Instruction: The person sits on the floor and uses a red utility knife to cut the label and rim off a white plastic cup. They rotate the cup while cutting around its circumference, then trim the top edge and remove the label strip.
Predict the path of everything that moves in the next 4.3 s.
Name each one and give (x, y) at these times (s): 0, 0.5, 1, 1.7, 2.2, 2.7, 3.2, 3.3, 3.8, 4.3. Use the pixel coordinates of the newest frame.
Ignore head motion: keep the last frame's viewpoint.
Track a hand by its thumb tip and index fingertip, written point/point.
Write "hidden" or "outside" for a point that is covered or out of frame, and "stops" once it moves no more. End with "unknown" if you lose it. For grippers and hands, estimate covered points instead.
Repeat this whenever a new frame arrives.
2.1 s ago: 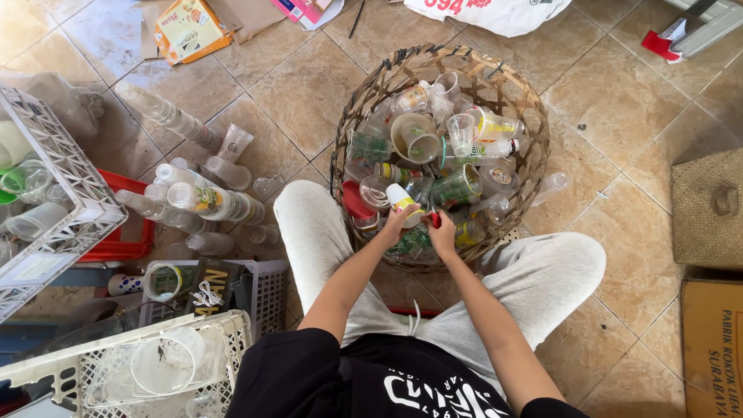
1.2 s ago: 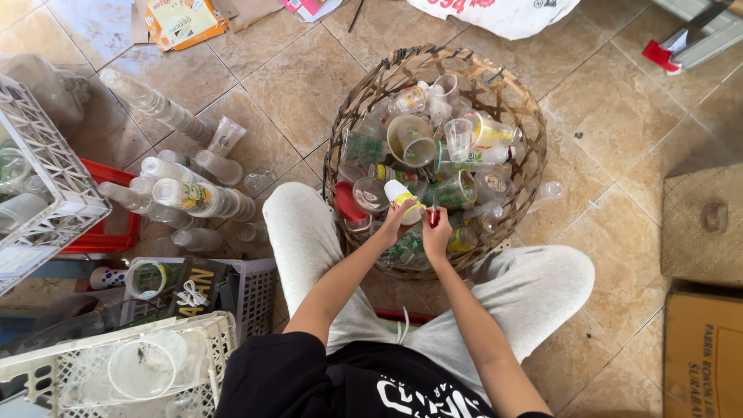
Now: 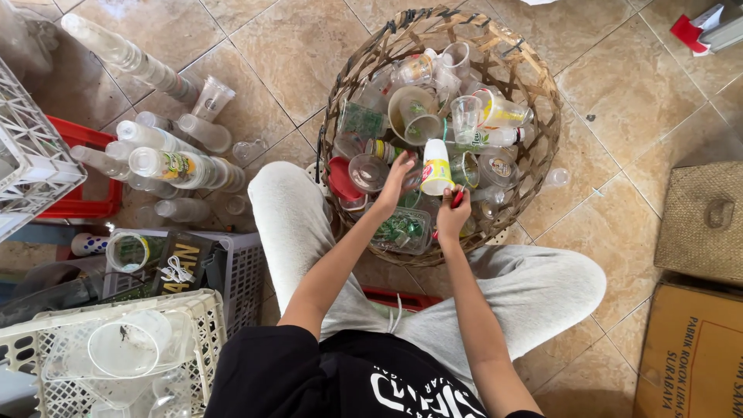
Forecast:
white plastic cup with yellow rim and label: (437, 167) (441, 166) (435, 177) (430, 172) (430, 168) (419, 147) (417, 148) (418, 147) (413, 149) (395, 169)
red utility knife: (455, 201) (456, 198) (454, 193) (453, 193) (456, 191) (431, 191) (429, 190) (431, 191) (451, 182) (426, 207)
left hand: (413, 160)/(406, 151) (429, 173)/(420, 136) (430, 175)/(418, 136) (419, 168)/(420, 157) (420, 164)/(417, 159) (411, 154)/(403, 147) (408, 160)/(405, 135) (409, 159)/(406, 134) (401, 158)/(399, 138) (389, 174)/(387, 159)
right hand: (449, 185)/(452, 189) (450, 182)/(454, 187) (445, 181)/(448, 186) (443, 179)/(446, 181) (441, 181)/(448, 176) (424, 186)/(423, 166) (423, 184)/(419, 165) (423, 182)/(419, 164) (444, 176)/(445, 156) (415, 204)/(414, 191)

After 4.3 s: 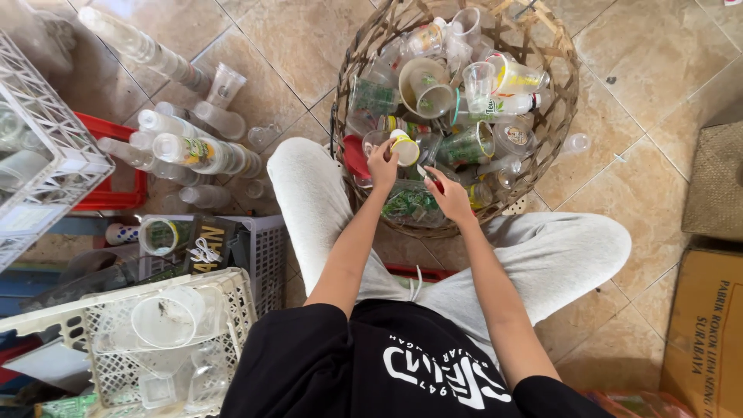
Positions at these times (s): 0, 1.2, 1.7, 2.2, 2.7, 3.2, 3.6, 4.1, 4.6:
white plastic cup with yellow rim and label: (403, 149) (444, 166) (454, 161) (455, 161) (454, 155) (454, 152) (454, 151) (457, 149) (452, 145)
red utility knife: (435, 183) (484, 154) (486, 149) (487, 154) (484, 149) (485, 144) (487, 146) stops
left hand: (397, 154)/(395, 138) (438, 149)/(448, 141) (444, 159)/(457, 138) (450, 159)/(463, 140) (445, 146)/(467, 137) (442, 150)/(463, 135) (440, 149)/(465, 135) (447, 140)/(466, 128) (445, 132)/(459, 126)
right hand: (424, 181)/(423, 168) (455, 155)/(465, 148) (464, 153)/(478, 149) (465, 151)/(481, 149) (466, 150)/(478, 149) (466, 146)/(474, 141) (466, 146)/(474, 143) (469, 140)/(481, 142) (465, 147)/(474, 138)

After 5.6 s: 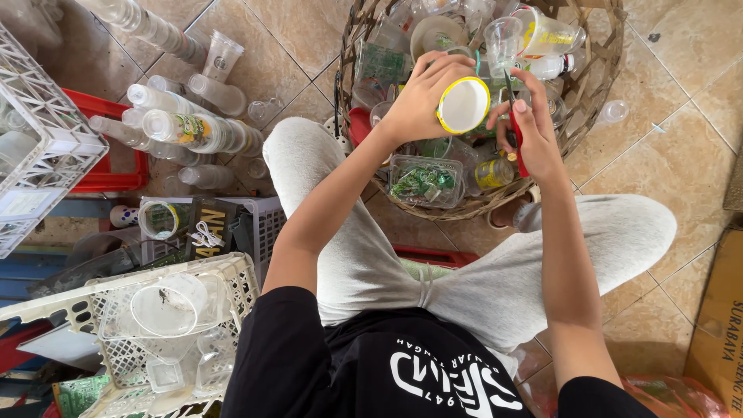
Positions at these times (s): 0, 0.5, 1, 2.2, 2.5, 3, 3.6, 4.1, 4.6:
white plastic cup with yellow rim and label: (463, 104) (448, 94) (448, 95) (445, 117) stops
red utility knife: (515, 125) (509, 138) (508, 133) (541, 125) (540, 126) (532, 138) (514, 147) stops
left hand: (468, 118)/(475, 78) (458, 111)/(457, 64) (457, 116)/(457, 67) (472, 122)/(476, 124) (470, 124)/(477, 125) stops
right hand: (520, 99)/(513, 70) (487, 130)/(479, 109) (484, 127)/(474, 108) (532, 107)/(533, 78) (534, 109)/(533, 79) (521, 126)/(518, 98) (490, 142)/(482, 125) stops

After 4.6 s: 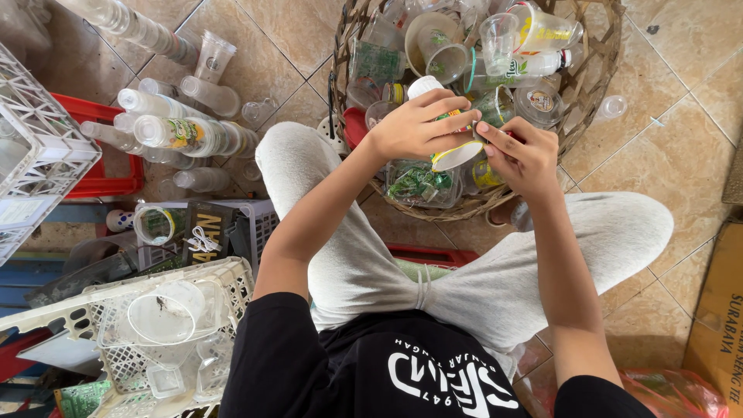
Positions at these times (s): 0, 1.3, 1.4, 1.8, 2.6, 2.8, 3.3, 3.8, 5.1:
red utility knife: (510, 147) (506, 140) (506, 140) (518, 132) (508, 141) (509, 141) stops
left hand: (471, 127)/(479, 128) (454, 128)/(455, 81) (453, 129)/(452, 82) (453, 128)/(454, 88) (455, 137)/(449, 87) (454, 135)/(448, 89) (459, 132)/(456, 93) stops
right hand: (487, 143)/(476, 126) (481, 143)/(466, 129) (480, 143)/(467, 129) (489, 130)/(478, 114) (482, 141)/(467, 127) (482, 138)/(467, 124) stops

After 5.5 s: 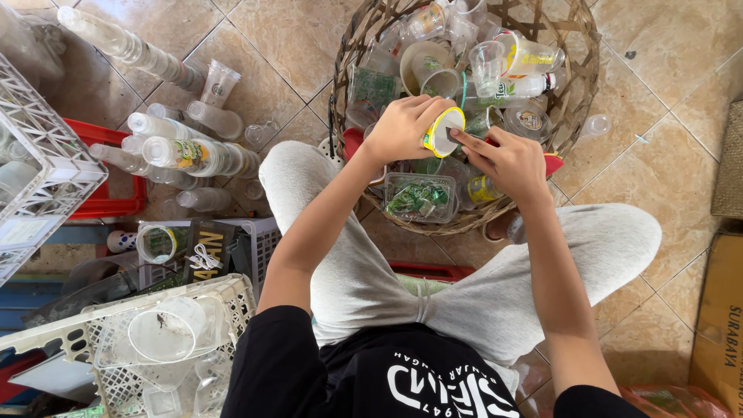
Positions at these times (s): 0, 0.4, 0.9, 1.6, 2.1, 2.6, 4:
left hand: (450, 141)/(453, 108) (447, 146)/(456, 113) (443, 154)/(454, 118) (439, 152)/(447, 109) stops
right hand: (467, 144)/(453, 133) (465, 147)/(451, 137) (460, 154)/(449, 145) (465, 156)/(463, 130) (465, 150)/(457, 135) (466, 145)/(458, 130) (471, 133)/(467, 120)

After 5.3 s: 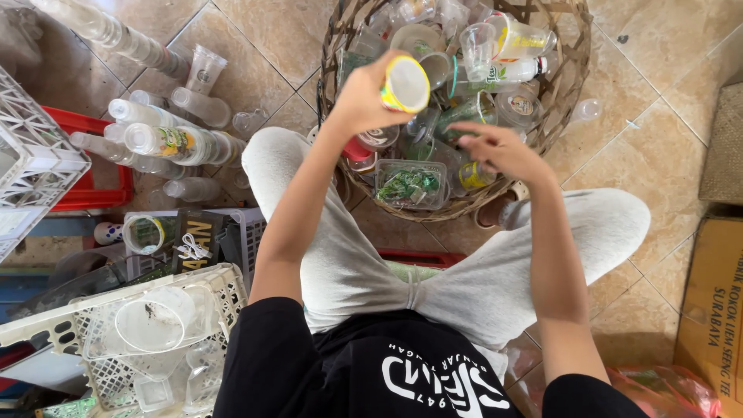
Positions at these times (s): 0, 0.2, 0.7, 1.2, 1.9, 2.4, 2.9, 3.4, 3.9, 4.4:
white plastic cup with yellow rim and label: (403, 84) (395, 77) (399, 85) (413, 85) (465, 110) (465, 145) (483, 173) (462, 166) (449, 167) (473, 170)
red utility knife: (493, 149) (457, 165) (443, 167) (476, 137) (529, 167) (521, 187) (551, 196) (535, 219) (510, 217) (508, 216)
left hand: (413, 111)/(409, 62) (406, 105)/(400, 53) (405, 114)/(402, 66) (418, 104)/(418, 59) (490, 108)/(491, 71) (483, 157)/(486, 108) (482, 239)/(486, 139) (470, 234)/(490, 126) (465, 226)/(472, 126) (484, 232)/(514, 141)
right hand: (464, 139)/(450, 126) (437, 167)/(428, 169) (432, 178)/(437, 179) (456, 140)/(458, 128) (485, 157)/(520, 124) (482, 180)/(512, 146) (526, 180)/(554, 148) (575, 221)/(557, 144) (492, 224)/(494, 195) (494, 220)/(497, 193)

